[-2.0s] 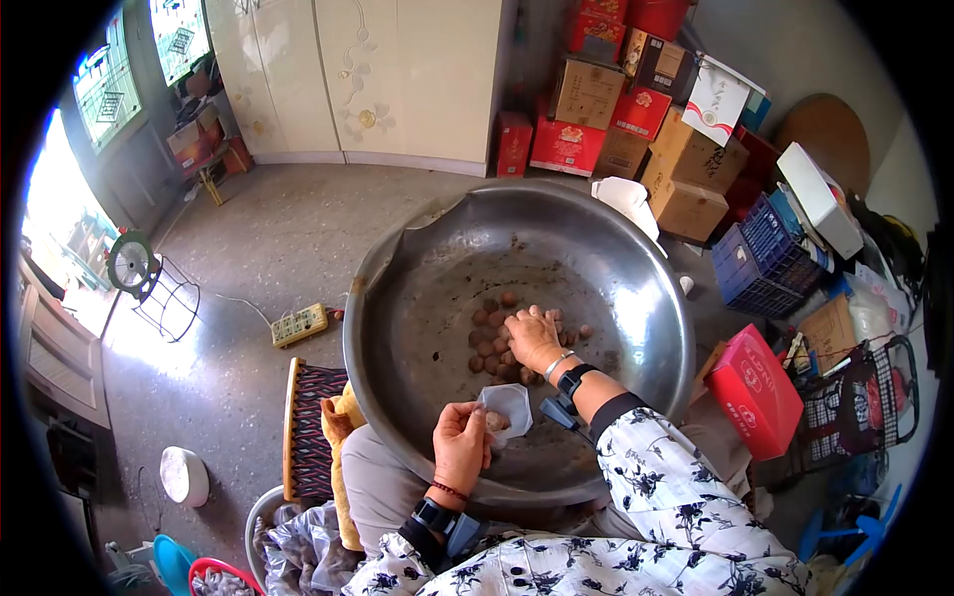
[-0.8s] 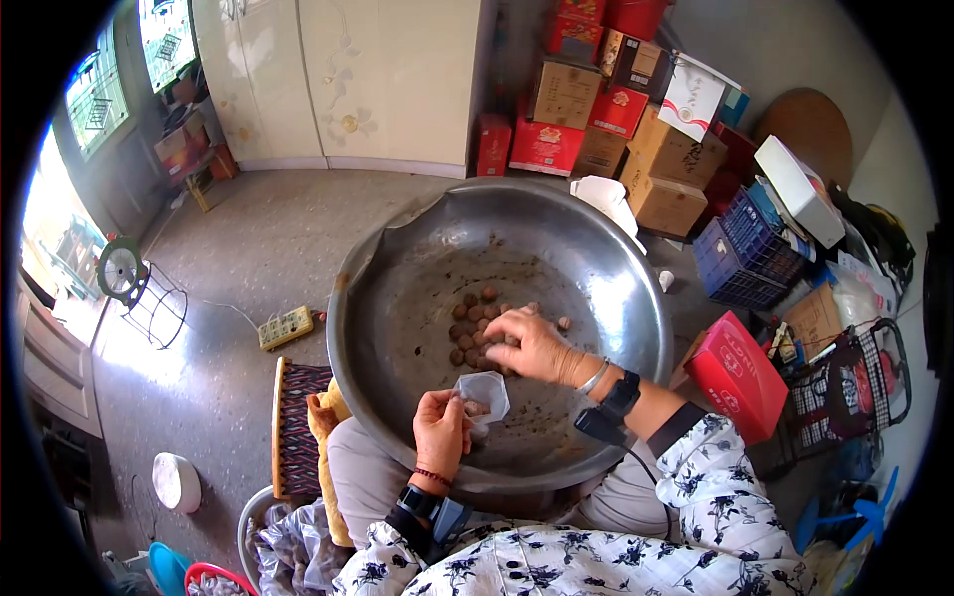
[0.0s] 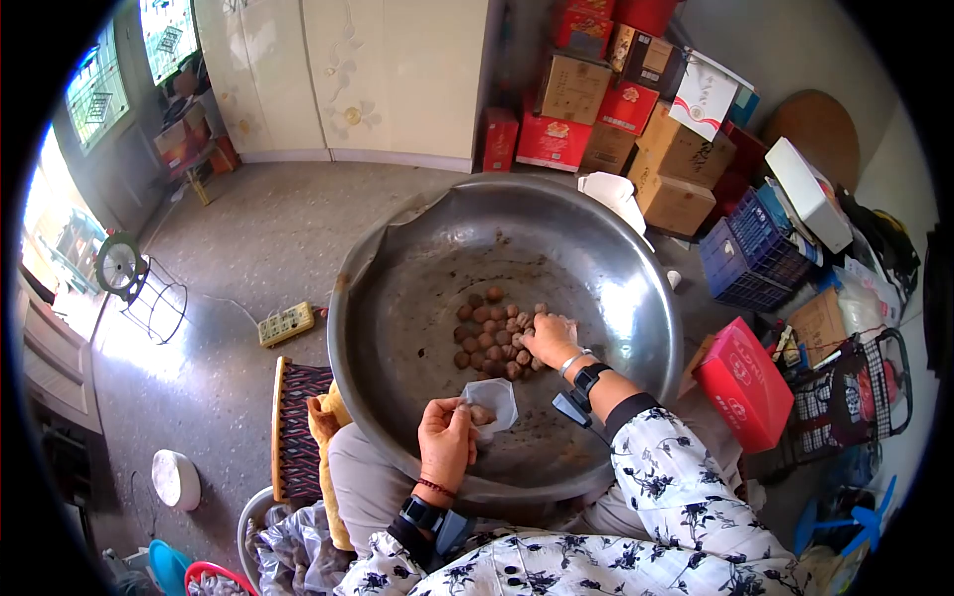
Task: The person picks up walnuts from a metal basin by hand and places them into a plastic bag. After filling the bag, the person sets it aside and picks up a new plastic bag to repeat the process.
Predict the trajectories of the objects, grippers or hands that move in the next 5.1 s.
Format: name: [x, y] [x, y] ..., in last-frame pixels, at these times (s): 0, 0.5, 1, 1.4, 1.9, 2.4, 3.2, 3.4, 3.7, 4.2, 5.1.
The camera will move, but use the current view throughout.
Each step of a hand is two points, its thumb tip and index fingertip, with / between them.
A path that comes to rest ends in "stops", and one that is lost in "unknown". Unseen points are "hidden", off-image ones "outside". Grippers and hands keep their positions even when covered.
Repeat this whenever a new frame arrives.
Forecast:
brown walnut: hidden [520, 335] [488, 377] [487, 408] [486, 407] [489, 408] hidden hidden hidden hidden hidden
right hand: [525, 334]/[538, 326] [521, 336]/[526, 328] [495, 384]/[496, 369] [509, 344]/[513, 335] [530, 326]/[524, 309] [532, 324]/[525, 313] [491, 408]/[476, 392] [490, 399]/[481, 385] [533, 318]/[532, 315] [544, 327]/[538, 314] [493, 372]/[491, 354]

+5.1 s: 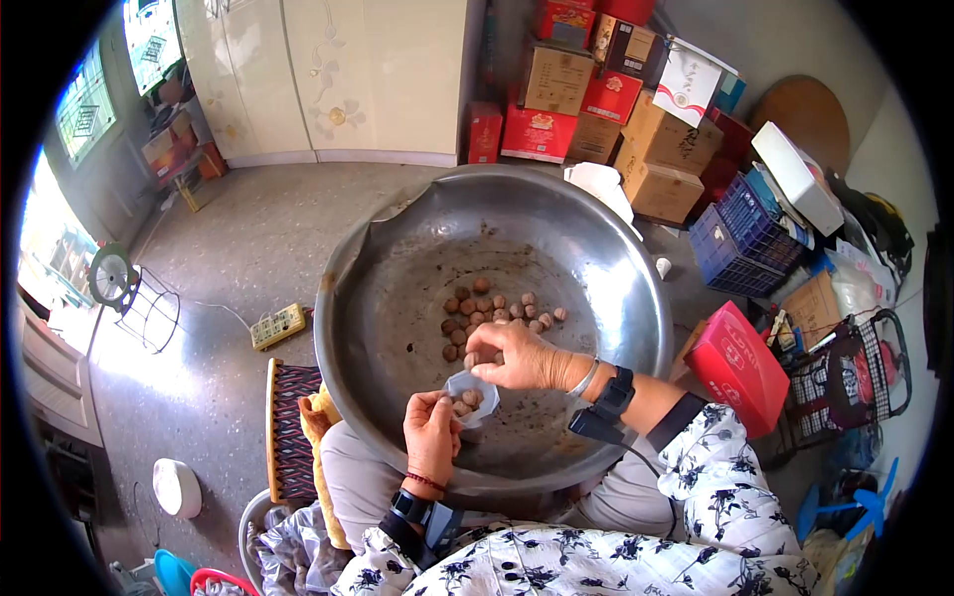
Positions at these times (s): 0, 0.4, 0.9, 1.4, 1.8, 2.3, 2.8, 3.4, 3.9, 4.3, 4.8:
brown walnut: [473, 361] [473, 398] hidden hidden hidden hidden hidden hidden hidden hidden hidden
brown walnut: hidden hidden [527, 352] [501, 341] [473, 394] hidden hidden hidden hidden hidden hidden
brown walnut: hidden hidden hidden hidden hidden [536, 341] [533, 341] [473, 397] hidden hidden hidden
brown walnut: hidden hidden hidden hidden hidden hidden hidden hidden [535, 339] [516, 345] [481, 354]
right hand: [480, 361]/[478, 343] [518, 333]/[520, 326] [530, 354]/[529, 343] [502, 341]/[504, 328] [480, 371]/[478, 350] [537, 344]/[548, 342] [541, 344]/[542, 339] [478, 357]/[481, 345] [537, 342]/[537, 332] [534, 346]/[535, 336] [481, 354]/[486, 339]

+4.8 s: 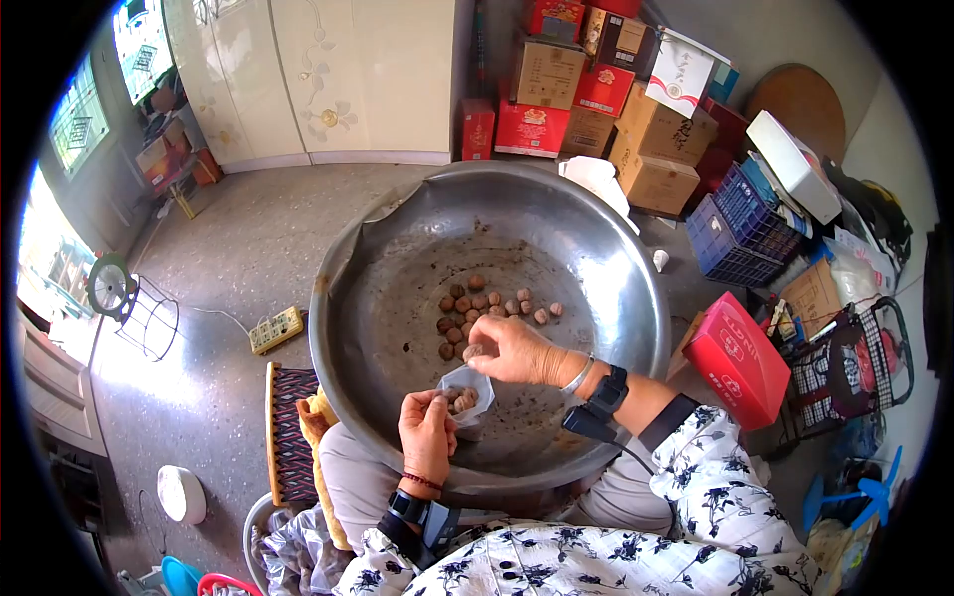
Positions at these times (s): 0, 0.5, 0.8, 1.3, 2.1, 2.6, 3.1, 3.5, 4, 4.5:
translucent plastic bag: [465, 398] [467, 397] [471, 396] [468, 395] [475, 395] [478, 393] [472, 399] [476, 402] [488, 429] [345, 481]
brown walnut: [474, 353] [461, 391] [465, 390] [461, 389] hidden hidden hidden hidden hidden hidden
brown walnut: hidden hidden hidden hidden hidden [502, 359] [474, 362] [471, 396] hidden hidden
left hand: [440, 392]/[441, 395] [441, 393]/[441, 394] [441, 393]/[443, 393] [443, 393]/[443, 395] [443, 393]/[443, 395] [446, 392]/[446, 396] [443, 394]/[442, 397] [449, 395]/[447, 396] [472, 402]/[469, 381] [303, 446]/[305, 432]
right hand: [474, 353]/[479, 338] [508, 347]/[509, 343] [517, 365]/[516, 357] [499, 346]/[505, 341] [508, 362]/[503, 352] [514, 373]/[507, 365] [482, 369]/[485, 350] [492, 382]/[497, 381] [491, 412]/[490, 407] [496, 379]/[504, 375]

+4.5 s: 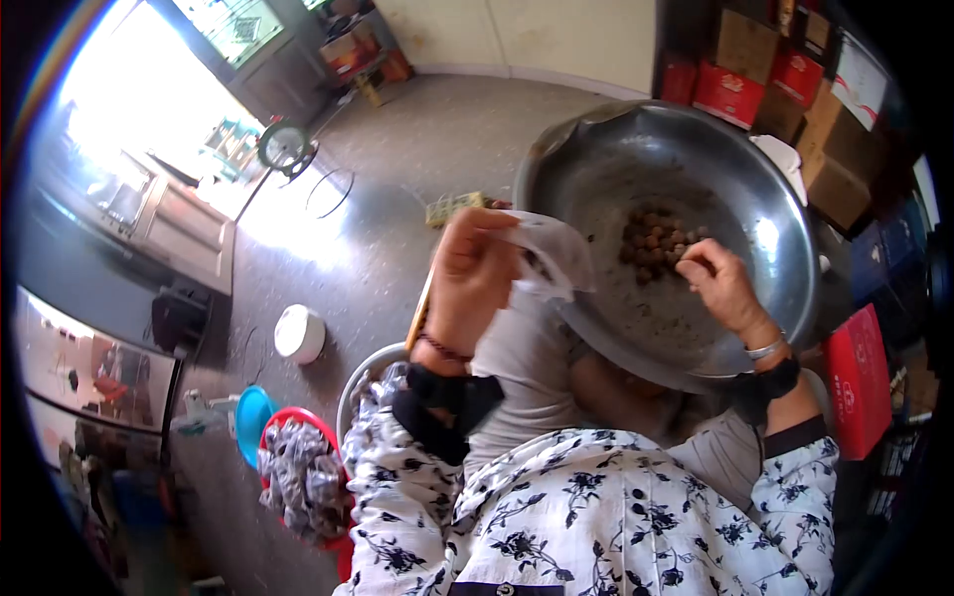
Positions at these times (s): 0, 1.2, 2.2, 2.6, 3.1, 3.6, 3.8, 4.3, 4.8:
translucent plastic bag: [549, 253] [326, 422] [360, 437] [358, 445] [359, 445] hidden hidden hidden hidden
left hand: [503, 237]/[513, 221] [301, 413]/[297, 410] [361, 436]/[358, 435] [387, 407]/[369, 402] [387, 417]/[369, 410] [502, 336]/[492, 322] [585, 316]/[578, 299] [641, 319]/[637, 300] [657, 320]/[655, 300]
right hand: [681, 260]/[688, 262] [717, 253]/[722, 259] [722, 260]/[727, 265] [717, 267]/[722, 269] [722, 269]/[726, 269] [765, 248]/[769, 251] [832, 300]/[835, 301] [826, 399]/[830, 390] [813, 391]/[811, 392]

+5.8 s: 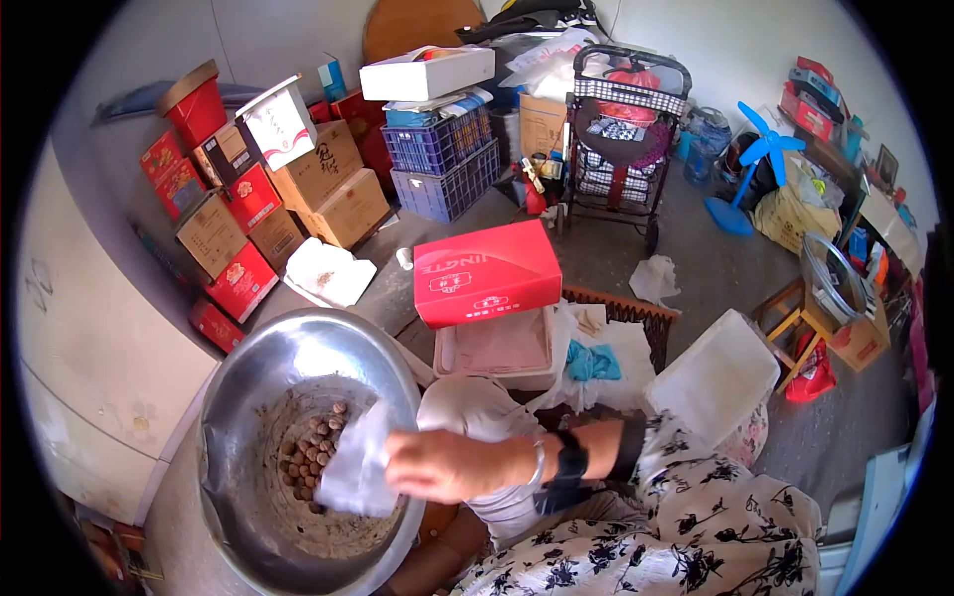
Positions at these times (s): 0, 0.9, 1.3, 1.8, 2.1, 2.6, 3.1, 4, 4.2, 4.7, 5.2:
translucent plastic bag: [362, 462] [326, 587] [317, 595] [300, 577] [303, 576] [308, 579] [348, 582] [325, 564] [318, 573] [324, 569] [328, 566]
left hand: [384, 550]/[361, 538] outside outside outside outside outside [335, 578]/[344, 577] [311, 587]/[305, 577] [286, 580]/[282, 572] [293, 578]/[287, 571] [300, 575]/[294, 568]
right hand: [403, 485]/[405, 474] [342, 575]/[334, 566] [274, 540]/[306, 551] [286, 517]/[294, 524] [291, 512]/[301, 518] [300, 543]/[302, 531] [355, 578]/[350, 575] [316, 524]/[323, 524] [291, 505]/[299, 503] [338, 493]/[331, 496] [339, 497]/[339, 489]

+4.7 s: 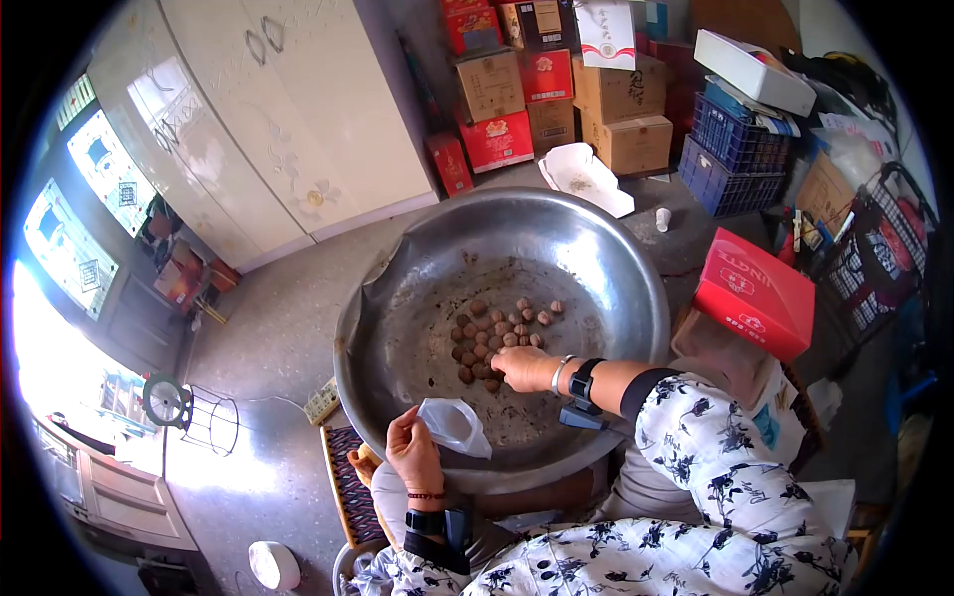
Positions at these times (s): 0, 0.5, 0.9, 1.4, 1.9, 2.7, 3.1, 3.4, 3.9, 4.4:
brown walnut: hidden hidden hidden [441, 424] [464, 431] [462, 430] [464, 428] [465, 431] [462, 436] hidden
brown walnut: hidden hidden hidden hidden hidden [487, 385] [486, 385] [455, 365] [446, 387] [435, 414]
right hand: [510, 371]/[501, 369] [501, 373]/[506, 367] [483, 354]/[483, 347] [451, 423]/[439, 412] [489, 357]/[486, 354] [497, 385]/[494, 379] [490, 388]/[496, 379] [453, 366]/[461, 359] [439, 415]/[435, 396] [435, 422]/[427, 405]

